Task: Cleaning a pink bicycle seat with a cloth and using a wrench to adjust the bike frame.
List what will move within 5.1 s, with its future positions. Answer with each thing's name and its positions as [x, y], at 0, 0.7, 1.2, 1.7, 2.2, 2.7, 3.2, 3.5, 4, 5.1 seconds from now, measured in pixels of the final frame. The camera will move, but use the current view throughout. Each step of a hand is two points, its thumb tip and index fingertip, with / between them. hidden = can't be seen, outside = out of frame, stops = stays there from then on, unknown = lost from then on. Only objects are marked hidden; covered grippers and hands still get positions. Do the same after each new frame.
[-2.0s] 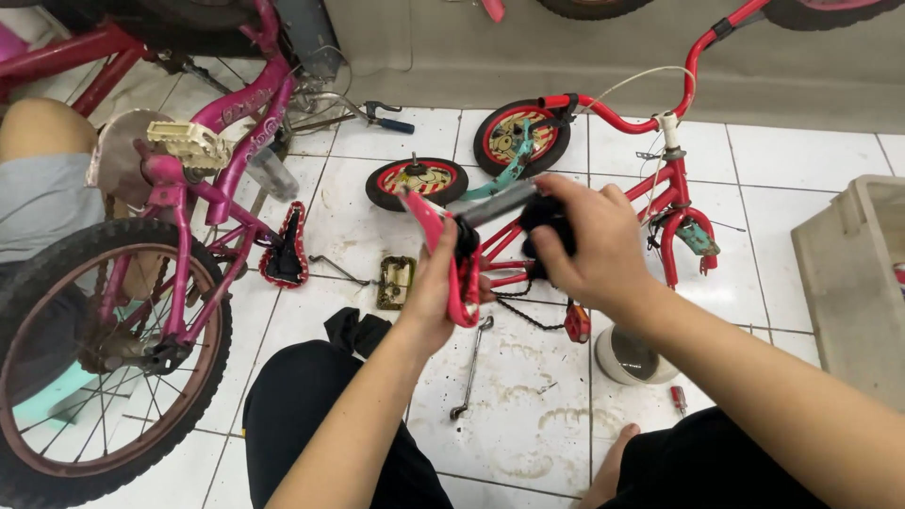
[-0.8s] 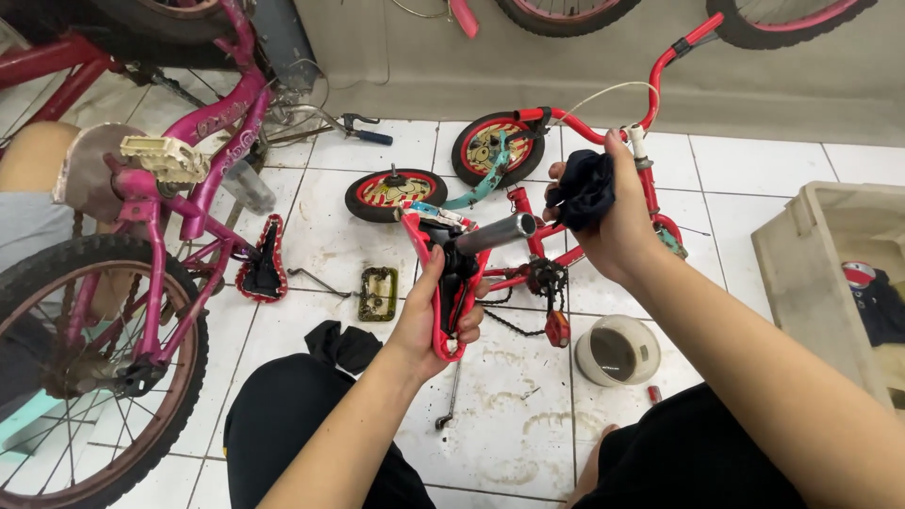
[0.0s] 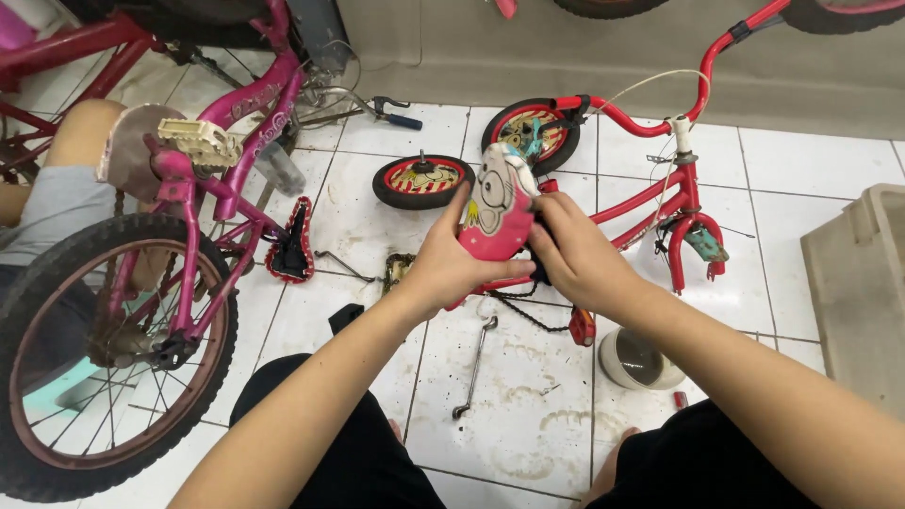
pink cartoon bicycle seat with post: [495, 212] [508, 188] [505, 184] [544, 230] [534, 205] [513, 217] [499, 200] [501, 205] [536, 191] [474, 197]
dark navy cleaning cloth: [539, 254] [544, 234] [548, 209] [529, 301] [540, 264] [550, 231] [565, 267] [556, 239] [561, 246] [478, 163]
left hand: [530, 270]/[467, 184] [533, 245]/[490, 142] [544, 204]/[495, 170] [549, 294]/[527, 172] [550, 265]/[497, 147] [562, 248]/[522, 213] [527, 263]/[487, 146] [542, 262]/[516, 203] [507, 218]/[525, 212] [417, 171]/[486, 205]
right hand: [536, 228]/[521, 207] [532, 187]/[528, 228] [540, 234]/[526, 190] [542, 250]/[535, 223] [520, 276]/[517, 259] [547, 254]/[548, 225] [540, 282]/[547, 274] [543, 269]/[544, 234] [542, 274]/[543, 238] [521, 208]/[490, 188]

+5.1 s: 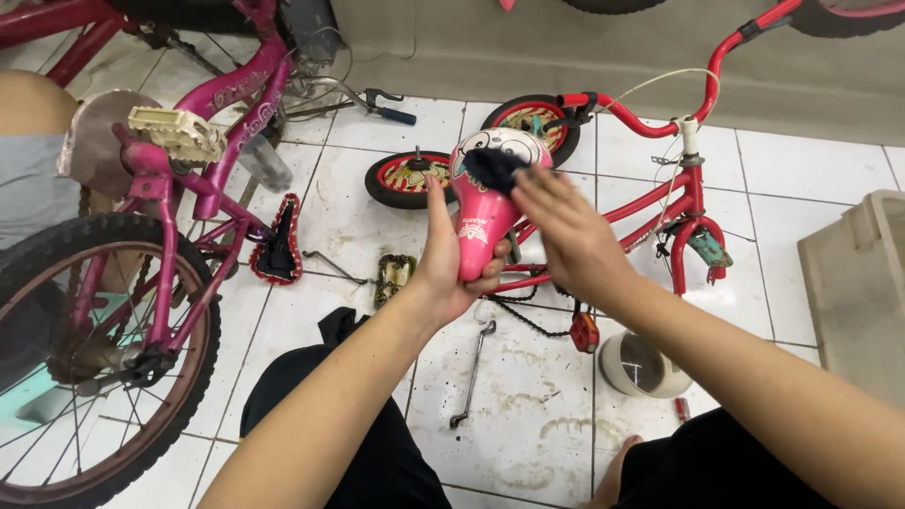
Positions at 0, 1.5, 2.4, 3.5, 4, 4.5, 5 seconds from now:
pink cartoon bicycle seat with post: [488, 205] [519, 226] [507, 191] [308, 197] [294, 200] [345, 197] [386, 188]
dark navy cleaning cloth: [493, 168] [522, 174] [484, 205] [337, 261] [335, 268] [373, 258] [407, 244]
large silver ring wrench: [472, 375] [472, 375] [472, 375] [472, 375] [481, 373] [507, 375] [564, 373]
left hand: [428, 176]/[500, 213] [529, 286]/[498, 215] [512, 197]/[498, 213] [309, 211]/[315, 229] [295, 215]/[306, 236] [339, 198]/[368, 230] [378, 190]/[410, 221]
right hand: [539, 218]/[507, 195] [543, 207]/[510, 185] [518, 244]/[502, 181] [505, 402]/[502, 390] [480, 394]/[487, 390] [514, 381]/[498, 384] [594, 387]/[545, 408]

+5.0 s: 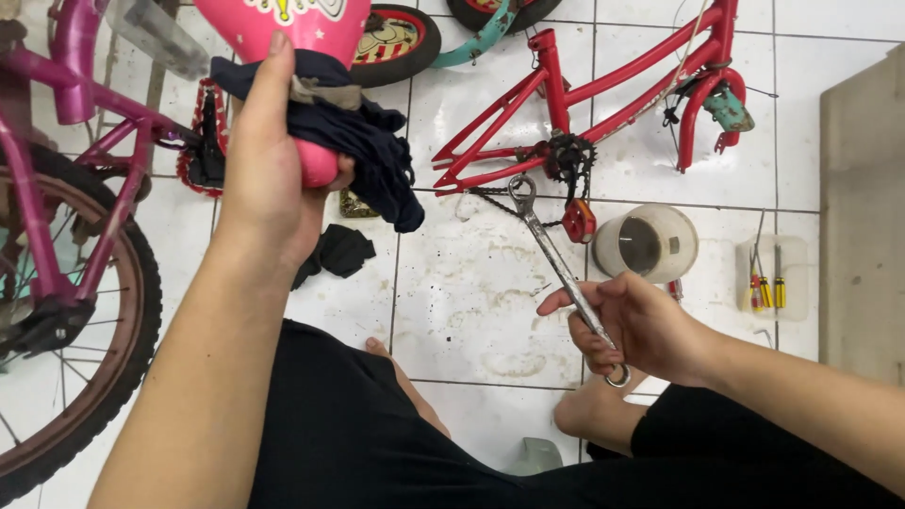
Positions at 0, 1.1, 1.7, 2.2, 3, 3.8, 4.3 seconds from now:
pink cartoon bicycle seat with post: [294, 35] [308, 63] [321, 70] [315, 65] [306, 79] [126, 27] outside
dark navy cleaning cloth: [346, 130] [350, 144] [355, 150] [352, 146] [354, 145] [220, 141] [366, 119]
large silver ring wrench: [568, 280] [541, 299] [550, 320] [541, 318] [546, 306] [515, 307] [508, 311]
left hand: [282, 40]/[346, 93] [293, 72]/[338, 108] [296, 69]/[348, 124] [296, 65]/[349, 121] [296, 61]/[318, 83] [147, 47]/[151, 53] [305, 2]/[294, 17]
right hand: [601, 290]/[544, 316] [553, 321]/[532, 335] [556, 330]/[526, 342] [546, 334]/[529, 346] [531, 317]/[524, 316] [519, 309]/[530, 308] [498, 298]/[504, 288]

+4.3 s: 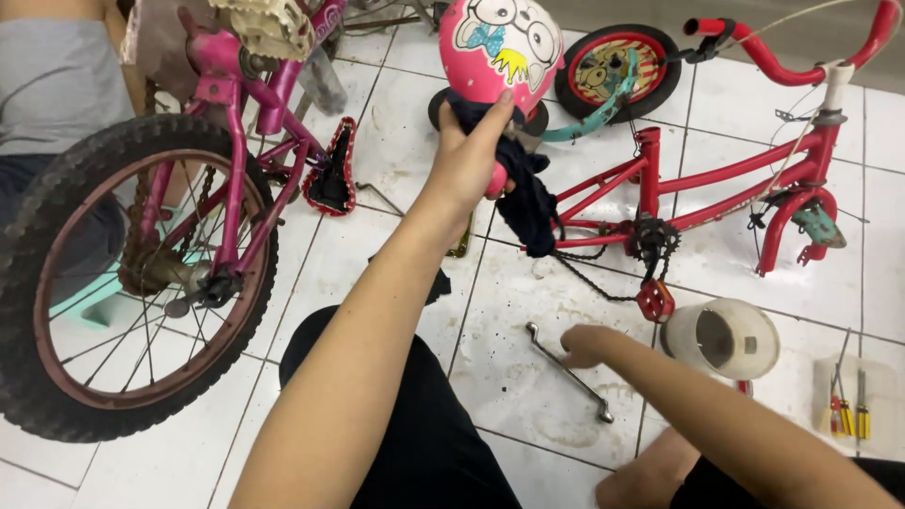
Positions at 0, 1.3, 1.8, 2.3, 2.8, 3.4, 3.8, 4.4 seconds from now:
pink cartoon bicycle seat with post: [498, 71] [676, 103] [687, 105] [664, 108] [656, 179] [636, 252] [636, 223] [649, 217]
dark navy cleaning cloth: [520, 181] [651, 175] [645, 206] [638, 210] [667, 195] [688, 249] [690, 241] [706, 225]
small dark ring wrench: [385, 199] [385, 199] [385, 199] [385, 199] [385, 199] [385, 199] [385, 199] [364, 219]
left hand: [512, 92]/[479, 98] [628, 124]/[607, 124] [643, 121]/[622, 121] [621, 117]/[603, 126] [703, 196]/[645, 187] [546, 191]/[519, 191] [402, 254]/[405, 223] [389, 245]/[364, 244]
right hand: [565, 363]/[570, 355] [667, 180]/[656, 153] [665, 166]/[668, 153] [629, 188]/[627, 181] [649, 165]/[650, 164] [651, 190]/[667, 208] [700, 158]/[685, 197] [700, 163]/[685, 195]

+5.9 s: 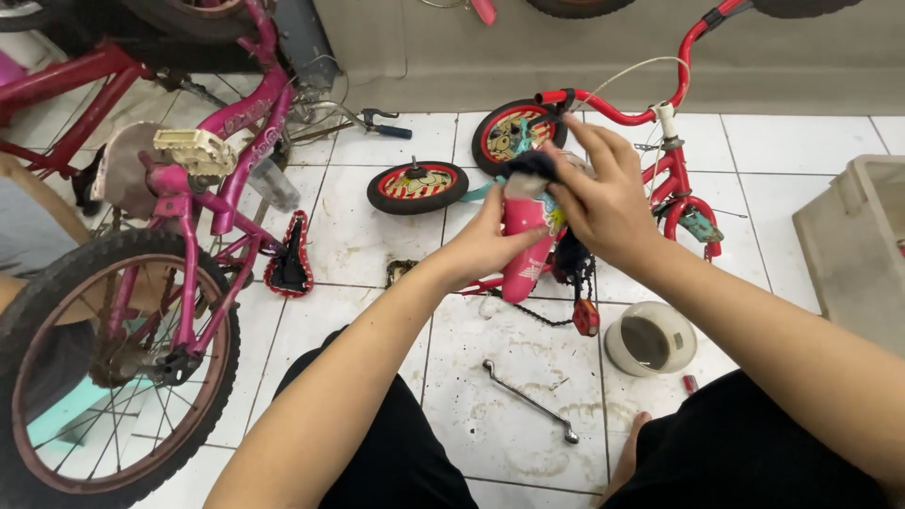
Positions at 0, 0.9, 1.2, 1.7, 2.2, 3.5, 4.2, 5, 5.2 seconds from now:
pink cartoon bicycle seat with post: [526, 233] [508, 217] [501, 225] [513, 215] [522, 153] [534, 179] [531, 184] [533, 174] [503, 164]
dark navy cleaning cloth: [549, 191] [539, 215] [525, 220] [501, 176] [539, 196] [546, 148] [562, 211] [630, 192] [623, 168]
left hand: [548, 228]/[524, 194] [526, 223]/[506, 194] [504, 232]/[499, 202] [518, 219]/[513, 194] [512, 154]/[516, 153] [516, 156]/[546, 170] [534, 159]/[537, 168] [542, 218]/[519, 154] [522, 173]/[517, 171]
right hand: [554, 177]/[545, 142] [540, 181]/[526, 163] [528, 207]/[509, 200] [517, 208]/[493, 192] [543, 208]/[525, 183] [534, 183]/[513, 174] [582, 126]/[567, 159] [670, 81]/[661, 127] [658, 70]/[666, 88]

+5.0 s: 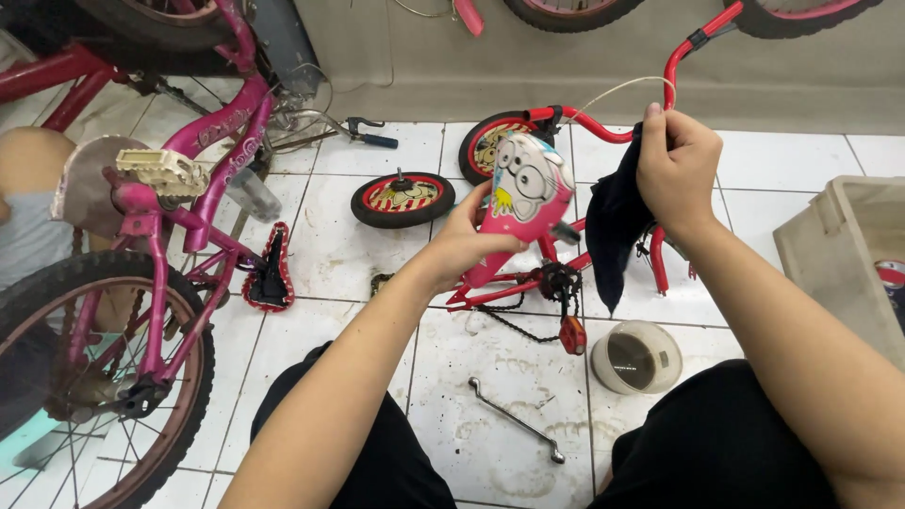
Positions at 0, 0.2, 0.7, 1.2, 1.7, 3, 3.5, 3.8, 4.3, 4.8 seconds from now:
pink cartoon bicycle seat with post: [519, 201] [488, 189] [480, 182] [482, 176] [455, 183] [491, 192] [468, 192] [477, 197] [418, 183] [477, 204]
dark navy cleaning cloth: [617, 219] [609, 198] [541, 180] [600, 239] [501, 176] [523, 235] [560, 191] [504, 226] [596, 180] [513, 231]
left hand: [528, 248]/[504, 178] [507, 201]/[503, 196] [504, 171]/[494, 188] [507, 196]/[473, 187] [498, 211]/[472, 196] [509, 251]/[472, 190] [484, 245]/[455, 193] [488, 243]/[461, 201] [441, 230]/[398, 181] [496, 251]/[470, 208]
right hand: [657, 109]/[648, 155] [645, 101]/[653, 119] [546, 184]/[527, 168] [587, 152]/[573, 195] [506, 209]/[490, 170] [526, 193]/[524, 218] [583, 152]/[558, 181] [505, 224]/[497, 196] [624, 145]/[605, 154] [507, 247]/[504, 204]

